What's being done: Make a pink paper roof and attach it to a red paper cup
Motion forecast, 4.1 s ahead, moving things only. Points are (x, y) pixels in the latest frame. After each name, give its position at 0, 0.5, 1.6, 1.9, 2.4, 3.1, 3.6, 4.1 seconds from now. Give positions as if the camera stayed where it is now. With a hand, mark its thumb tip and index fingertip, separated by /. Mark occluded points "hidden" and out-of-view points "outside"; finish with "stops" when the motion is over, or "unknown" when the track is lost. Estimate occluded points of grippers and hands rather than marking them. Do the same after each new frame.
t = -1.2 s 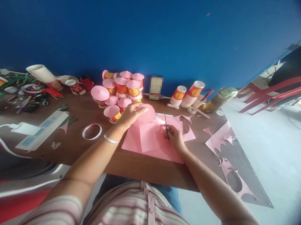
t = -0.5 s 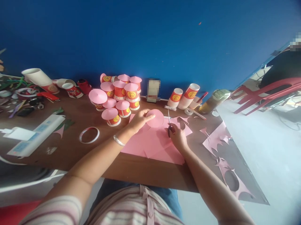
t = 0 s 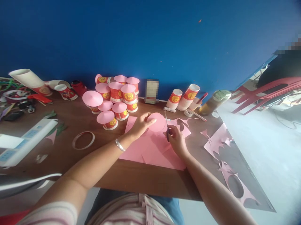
left hand: (157, 119)/(156, 118) (155, 126)/(157, 126) (156, 122)/(153, 124) (156, 123)/(155, 121) (161, 128)/(161, 126) (153, 120)/(153, 119) (153, 120)/(152, 120) unknown
right hand: (165, 133)/(166, 128) (168, 129)/(167, 128) (167, 130)/(169, 127) (166, 131)/(167, 127) (166, 133)/(168, 127) (163, 135)/(161, 131) (162, 136)/(159, 132) (162, 136)/(159, 132)

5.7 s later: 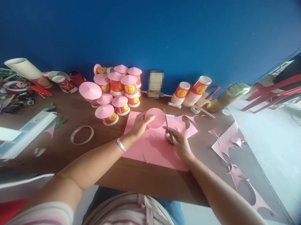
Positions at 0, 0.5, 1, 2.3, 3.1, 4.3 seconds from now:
right hand: (165, 133)/(161, 129) (165, 133)/(161, 129) (171, 129)/(166, 127) (165, 135)/(162, 131) stops

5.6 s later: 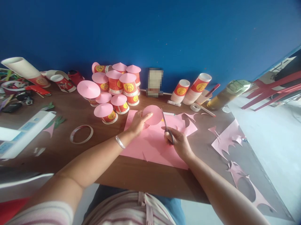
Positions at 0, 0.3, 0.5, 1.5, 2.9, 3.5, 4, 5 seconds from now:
pink paper circle: (153, 115) (153, 115) (153, 115) (155, 116) (160, 123) (152, 111) (154, 115) (153, 115)
black-handled scissors: (166, 128) (166, 128) (167, 128) (174, 124) (175, 124) (167, 130) (165, 130) (165, 130)
left hand: (153, 113)/(151, 114) (154, 113)/(152, 114) (154, 113)/(153, 114) (155, 115)/(155, 114) (162, 123)/(154, 127) (151, 112)/(150, 115) (153, 115)/(153, 116) (152, 114)/(153, 114)
right hand: (165, 132)/(161, 130) (165, 132)/(161, 130) (165, 132)/(161, 130) (172, 126)/(168, 126) (166, 130)/(170, 124) (163, 133)/(162, 128) (162, 137)/(160, 130) (163, 136)/(160, 131)

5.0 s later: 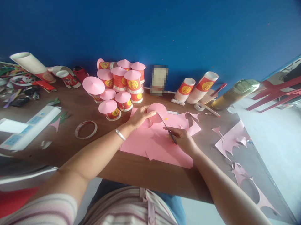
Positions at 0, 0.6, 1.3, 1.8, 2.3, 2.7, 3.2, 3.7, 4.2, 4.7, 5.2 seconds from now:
pink paper circle: (157, 112) (154, 108) (152, 104) (147, 118) (150, 128) (148, 126) stops
black-handled scissors: (168, 129) (167, 129) (165, 131) (162, 137) (172, 135) (166, 135) stops
white glue stick: (177, 102) (177, 102) (177, 102) (177, 102) (177, 102) (177, 102) (177, 102) (177, 102) (176, 100) (162, 110) (158, 117)
white pen with orange cap: (165, 119) (165, 119) (165, 119) (165, 119) (165, 119) (165, 119) (163, 107) (163, 114) stops
left hand: (156, 112)/(157, 112) (154, 108)/(153, 108) (153, 105)/(149, 107) (153, 119)/(150, 117) (149, 123)/(144, 120) (147, 124)/(149, 120) (147, 125)/(149, 123) (145, 122)/(147, 121) (144, 122)/(146, 123) (150, 121)/(151, 115) (151, 120)/(151, 117)
right hand: (166, 134)/(163, 129) (169, 134)/(165, 128) (173, 131)/(168, 127) (180, 132)/(167, 128) (180, 125)/(175, 125) (171, 121)/(169, 122) (175, 113)/(173, 114) (174, 116)/(172, 116) (172, 106)/(176, 102) (158, 112)/(159, 116) (163, 117)/(159, 118)

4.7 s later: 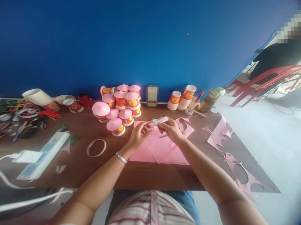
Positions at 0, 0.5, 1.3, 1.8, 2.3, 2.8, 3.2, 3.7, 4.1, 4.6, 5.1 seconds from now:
black-handled scissors: (164, 135) (164, 135) (164, 135) (164, 135) (164, 135) (164, 135) (164, 135) (166, 134) (171, 132) (175, 130) (175, 130)
white glue stick: (161, 120) (159, 126) (151, 128) (160, 128) (170, 122) (161, 128) (162, 126) (170, 122) (176, 119) (159, 130) (154, 131)
left hand: (153, 130)/(152, 125) (153, 129)/(153, 126) (152, 130)/(150, 128) (155, 132)/(156, 128) (145, 126)/(145, 126) (149, 133)/(152, 129) (151, 135)/(151, 127) (150, 136)/(149, 134) stops
right hand: (158, 122)/(159, 124) (163, 125)/(160, 126) (155, 131)/(154, 133) (157, 129)/(158, 130) (166, 121)/(168, 122) (157, 130)/(158, 131) (160, 126)/(160, 128) (166, 121)/(168, 124) (171, 118)/(174, 122) (157, 131)/(157, 131) (154, 133)/(154, 134)

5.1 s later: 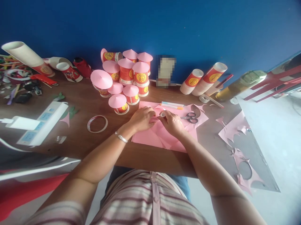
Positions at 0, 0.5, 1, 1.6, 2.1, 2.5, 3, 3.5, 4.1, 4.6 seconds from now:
white glue stick: (161, 115) (161, 115) (170, 110) (161, 114) (161, 115) (162, 115) (161, 115) (166, 114) (162, 114) (163, 113)
left hand: (155, 120)/(153, 118) (154, 121)/(153, 118) (156, 121)/(155, 114) (161, 116)/(160, 113) (160, 116)/(160, 114) (160, 117)/(159, 115) (161, 117)/(160, 115) (151, 119)/(153, 118) (151, 118)/(151, 120) (151, 118)/(151, 120)
right hand: (160, 117)/(160, 118) (161, 115)/(162, 118) (167, 109)/(168, 113) (170, 112)/(168, 114) (169, 112)/(167, 117) (170, 111)/(167, 118) (169, 112)/(167, 116) (164, 114)/(164, 117) (161, 116)/(160, 117) (162, 114)/(161, 116)

